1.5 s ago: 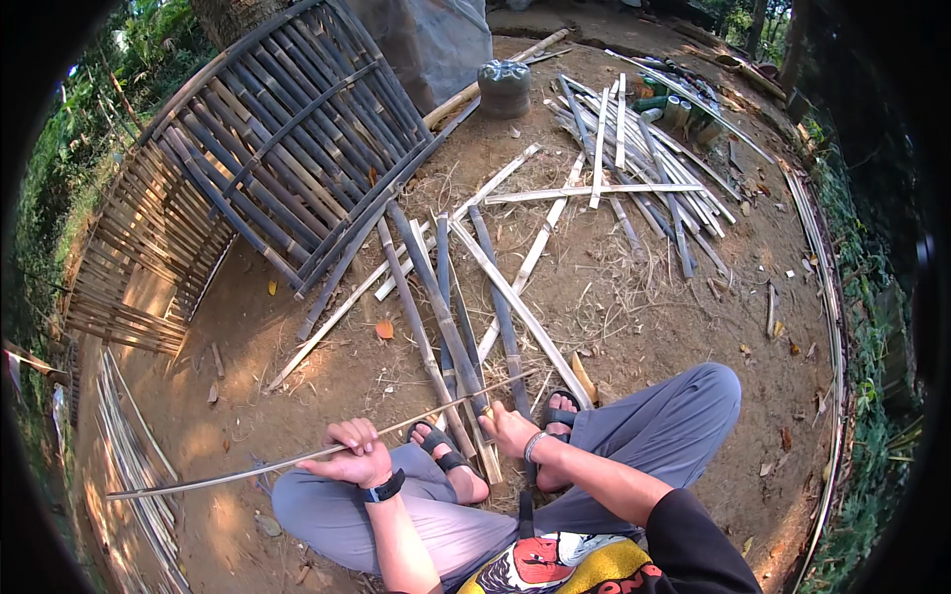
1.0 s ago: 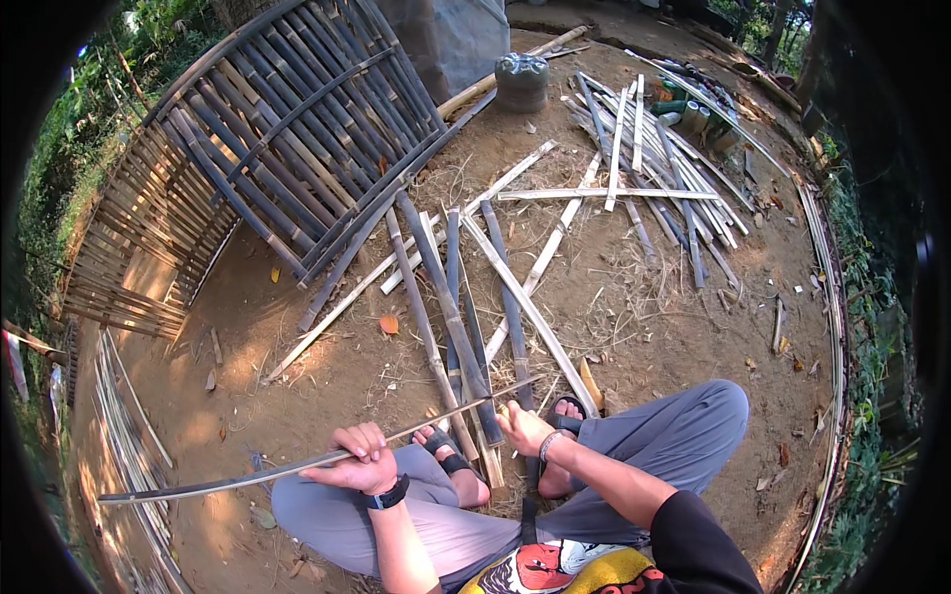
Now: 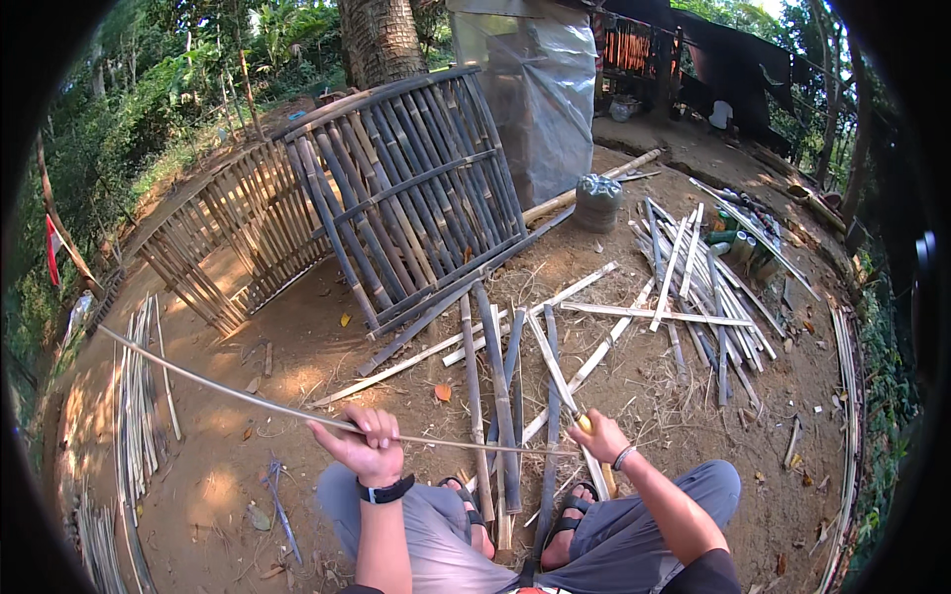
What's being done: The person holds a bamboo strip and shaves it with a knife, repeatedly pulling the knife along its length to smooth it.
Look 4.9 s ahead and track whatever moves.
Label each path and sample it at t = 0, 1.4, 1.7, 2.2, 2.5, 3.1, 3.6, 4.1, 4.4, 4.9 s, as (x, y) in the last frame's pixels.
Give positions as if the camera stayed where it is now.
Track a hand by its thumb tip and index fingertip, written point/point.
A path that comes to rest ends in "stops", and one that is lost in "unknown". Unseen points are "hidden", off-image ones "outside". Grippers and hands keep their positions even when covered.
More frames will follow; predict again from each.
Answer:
long dark bamboo strip: (339, 425) (398, 352) (380, 356) (418, 357) (430, 366) (438, 371) (442, 369) (444, 381) (512, 428) (569, 459)
curved knife with yellow handle: (581, 420) (642, 320) (642, 327) (604, 313) (504, 373) (547, 353) (560, 337) (586, 327) (652, 368) (712, 412)
left hand: (302, 424)/(360, 432) (250, 354)/(295, 325) (261, 345)/(298, 310) (295, 362)/(324, 389) (327, 382)/(358, 409) (334, 385)/(364, 411) (339, 381)/(370, 406) (322, 406)/(354, 433) (359, 477)/(377, 497) (457, 474)/(482, 435)
right hand: (569, 429)/(587, 424) (621, 339)/(639, 323) (628, 362)/(639, 337) (603, 341)/(630, 329) (521, 397)/(539, 395) (543, 370)/(557, 380) (545, 369)/(556, 378) (579, 356)/(587, 371) (646, 389)/(640, 404) (673, 428)/(677, 435)

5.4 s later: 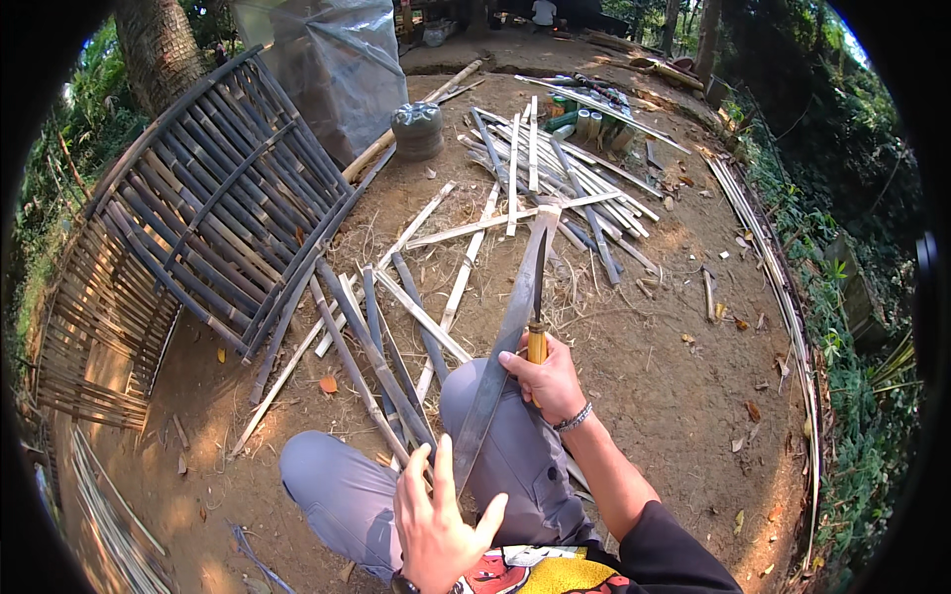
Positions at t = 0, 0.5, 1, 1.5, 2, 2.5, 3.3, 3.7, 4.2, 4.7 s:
long dark bamboo strip: (487, 394) (500, 366) (499, 354) (508, 339) (501, 341) (503, 342) (509, 338) stops
curved knife with yellow handle: (538, 304) (499, 418) (550, 302) (510, 370) (506, 376) (548, 272) (568, 229) (561, 253) (576, 224) (550, 254)
left hand: (499, 500)/(449, 444) (487, 457)/(455, 415) (483, 459)/(453, 415) (480, 460)/(454, 418) (480, 454)/(454, 412) (483, 456)/(455, 413) (488, 455)/(461, 411) stops
right hand: (506, 354)/(522, 351) (532, 420)/(538, 397) (557, 341)/(569, 336) (541, 367)/(561, 361) (535, 375)/(556, 365) (562, 301)/(582, 305) (578, 256)/(597, 267) (578, 270)/(595, 281) (588, 244)/(606, 258) (564, 268)/(580, 280)

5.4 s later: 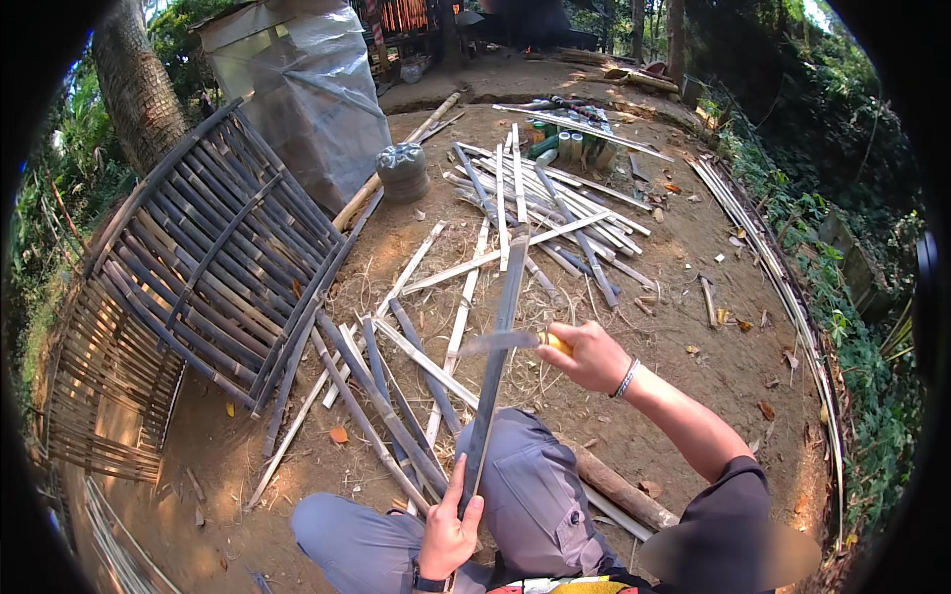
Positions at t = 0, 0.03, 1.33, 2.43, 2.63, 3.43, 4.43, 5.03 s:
curved knife with yellow handle: (519, 340) (513, 357) (509, 351) (536, 271) (506, 334) (557, 255) (537, 319) (512, 370)
left hand: (482, 497)/(459, 457) (482, 497)/(459, 458) (469, 509)/(467, 474) (464, 509)/(468, 475) (461, 510)/(464, 476) (485, 508)/(469, 469) (488, 499)/(461, 461) (485, 498)/(458, 460)
right hand: (542, 343)/(563, 343) (539, 356)/(561, 353) (542, 345)/(565, 341) (544, 292)/(566, 298) (531, 330)/(557, 326) (568, 286)/(595, 295) (548, 343)/(575, 347) (530, 377)/(558, 368)

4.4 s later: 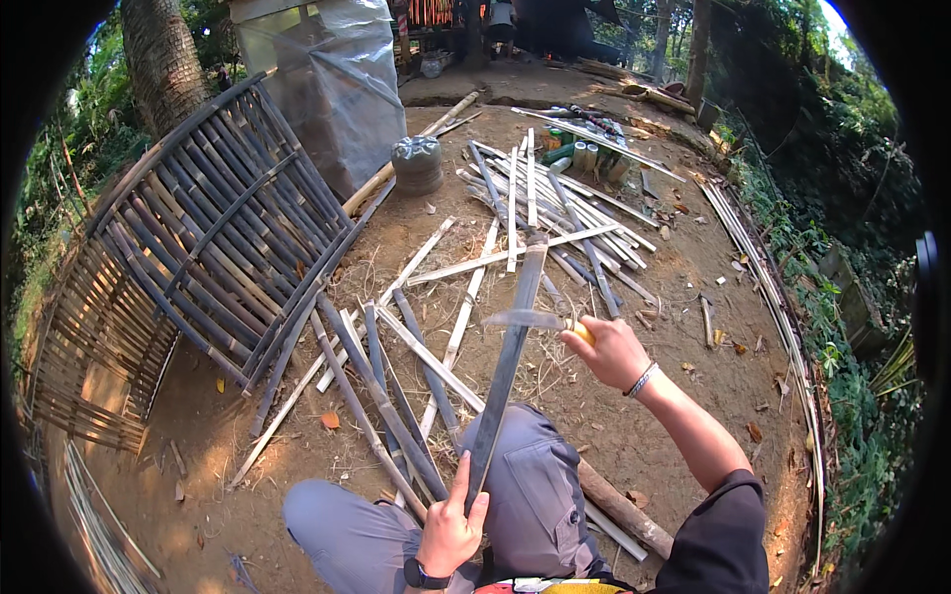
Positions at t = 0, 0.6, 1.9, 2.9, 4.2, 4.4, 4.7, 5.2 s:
long dark bamboo strip: (501, 386) (494, 389) (486, 390) (501, 385) (485, 394) stops
curved knife with yellow handle: (544, 321) (515, 369) (505, 372) (560, 258) (511, 342) (500, 359) (514, 325) (516, 329)
right hand: (554, 345)/(578, 350) (534, 376)/(559, 370) (531, 370)/(553, 368) (563, 285)/(582, 303) (532, 354)/(559, 353) (529, 373)/(555, 372) (533, 351)/(558, 355) (539, 325)/(563, 335)

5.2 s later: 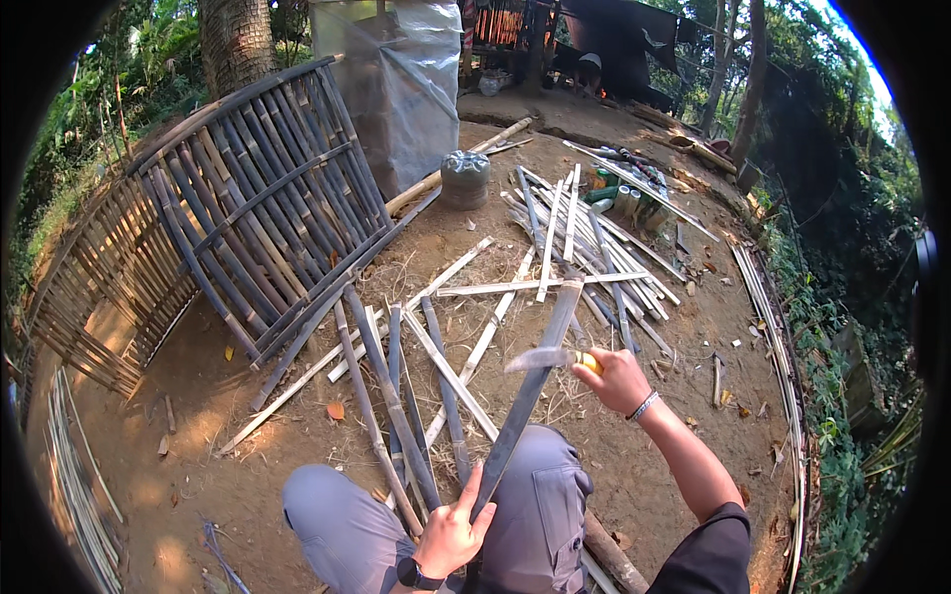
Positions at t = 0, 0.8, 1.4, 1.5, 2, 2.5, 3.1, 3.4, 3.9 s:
curved knife with yellow handle: (556, 356) (567, 335) (602, 289) (556, 336) (556, 365) (572, 335) (543, 356) (540, 373) (551, 362)
right hand: (579, 357)/(597, 370) (579, 348)/(596, 361) (597, 313)/(608, 333) (576, 352)/(593, 364) (573, 375)/(591, 384) (576, 358)/(591, 369) (554, 371)/(572, 376) (555, 391)/(575, 394) (577, 371)/(597, 381)

